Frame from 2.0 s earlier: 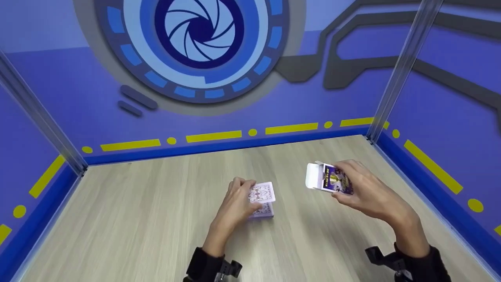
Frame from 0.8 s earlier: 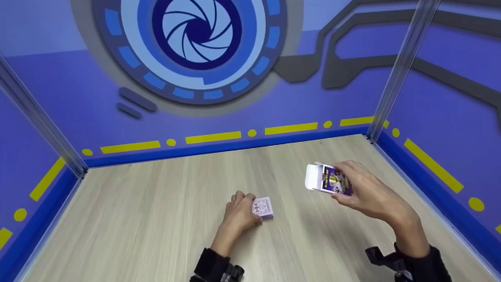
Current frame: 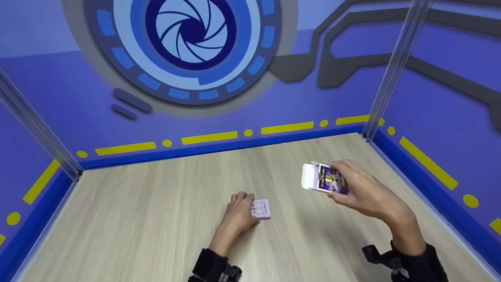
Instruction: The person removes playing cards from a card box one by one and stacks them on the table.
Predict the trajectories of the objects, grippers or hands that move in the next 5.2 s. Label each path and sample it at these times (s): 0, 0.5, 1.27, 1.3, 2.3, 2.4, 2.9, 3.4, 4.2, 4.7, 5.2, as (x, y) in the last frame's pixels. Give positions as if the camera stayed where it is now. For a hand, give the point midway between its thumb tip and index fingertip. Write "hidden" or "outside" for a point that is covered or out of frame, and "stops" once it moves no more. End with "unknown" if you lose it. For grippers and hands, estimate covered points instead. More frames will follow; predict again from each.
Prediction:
purple card box: (331, 179) (331, 180) (316, 189) (316, 190) (303, 199) (302, 199) (305, 196) (309, 192) (312, 190) (325, 180) (332, 175)
pink-backed playing card: (254, 208) (244, 210) stops
pink-backed playing card: hidden hidden hidden hidden hidden hidden (281, 199) (277, 195) (272, 191) (251, 185) (249, 193)
left hand: (259, 211) (259, 203) (293, 195) (293, 195) (288, 198) (288, 199) (280, 194) (279, 195) (276, 195) (255, 188) (254, 195)
right hand: (330, 183) (329, 183) (317, 191) (316, 192) (305, 202) (305, 202) (307, 199) (309, 195) (312, 193) (325, 184) (332, 180)

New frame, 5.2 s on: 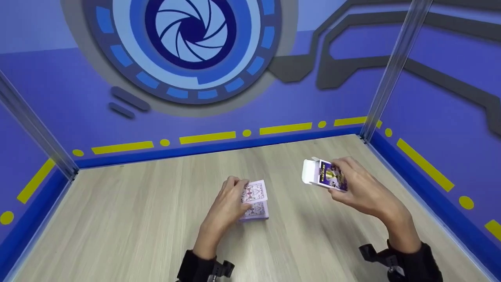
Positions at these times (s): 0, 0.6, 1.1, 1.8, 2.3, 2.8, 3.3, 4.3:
purple card box: (331, 175) (331, 176) (331, 177) (331, 177) (332, 175) (331, 176) (317, 188) (303, 201)
pink-backed playing card: (250, 193) (255, 205) (255, 208) (256, 209) (256, 209) (252, 209) stops
left hand: (253, 195) (254, 208) (256, 213) (255, 212) (256, 210) (266, 188) (290, 194) (288, 198)
right hand: (331, 180) (331, 181) (330, 182) (330, 183) (332, 180) (331, 181) (317, 191) (304, 205)

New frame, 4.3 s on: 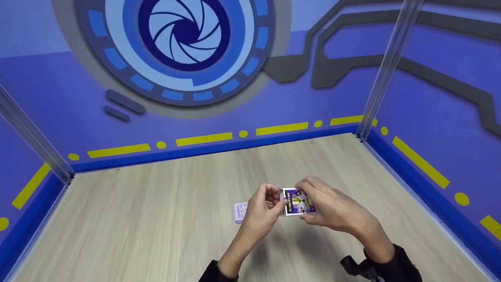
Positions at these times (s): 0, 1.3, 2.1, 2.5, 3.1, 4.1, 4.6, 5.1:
purple card box: (300, 201) (307, 194) (303, 196) (303, 196) (309, 190) (315, 185) stops
pink-backed playing card: hidden (275, 195) (274, 197) (276, 196) (262, 191) (252, 202) (254, 208) (253, 209)
left hand: (285, 199) (268, 191) (281, 201) (282, 201) (264, 194) (253, 208) (254, 217) (253, 218)
right hand: (300, 205) (306, 198) (303, 200) (304, 199) (309, 193) (315, 189) stops

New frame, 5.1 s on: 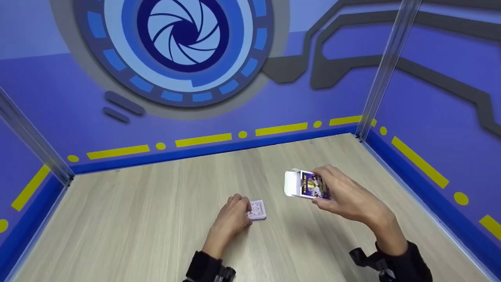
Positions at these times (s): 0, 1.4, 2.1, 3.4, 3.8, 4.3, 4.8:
purple card box: (314, 186) (301, 197) (298, 200) (300, 197) (305, 193) (318, 184) (319, 183)
pink-backed playing card: hidden hidden hidden (273, 200) (273, 196) (257, 187) (252, 196)
left hand: (253, 218) (284, 200) (282, 203) (279, 204) (275, 200) (259, 191) (252, 198)
right hand: (314, 190) (303, 200) (299, 203) (301, 201) (307, 196) (319, 188) (320, 188)

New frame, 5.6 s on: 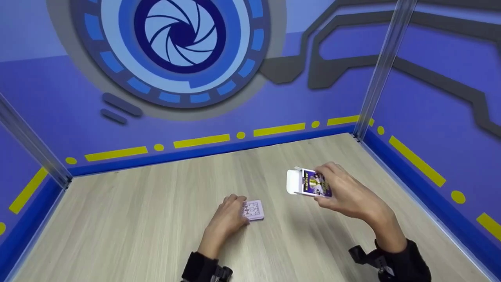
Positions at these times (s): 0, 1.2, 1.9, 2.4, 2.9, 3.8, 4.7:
purple card box: (315, 183) (309, 188) (299, 197) (297, 200) (298, 198) (301, 196) (313, 182)
pink-backed playing card: (250, 210) (238, 212) stops
pink-backed playing card: hidden hidden hidden hidden (271, 200) (275, 196) (250, 189)
left hand: (250, 212) (279, 194) (281, 196) (282, 200) (275, 195) (277, 202) (254, 194)
right hand: (317, 188) (309, 192) (299, 201) (297, 204) (298, 203) (301, 200) (314, 186)

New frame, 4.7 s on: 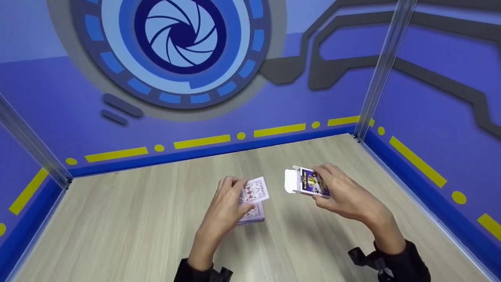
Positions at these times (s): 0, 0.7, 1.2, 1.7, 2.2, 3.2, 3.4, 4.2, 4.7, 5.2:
purple card box: (314, 183) (314, 183) (313, 184) (313, 186) (313, 186) (299, 192) (299, 195) (297, 198) (301, 194) (302, 195)
pink-backed playing card: (252, 191) (250, 206) (250, 209) (253, 211) (240, 213) (240, 213) (240, 213) (240, 213) hidden hidden
left hand: (255, 195) (251, 207) (251, 213) (251, 214) (251, 208) (280, 194) (280, 194) (279, 196) (269, 192) (277, 203)
right hand: (314, 187) (314, 187) (313, 189) (313, 190) (313, 189) (302, 194) (301, 198) stops

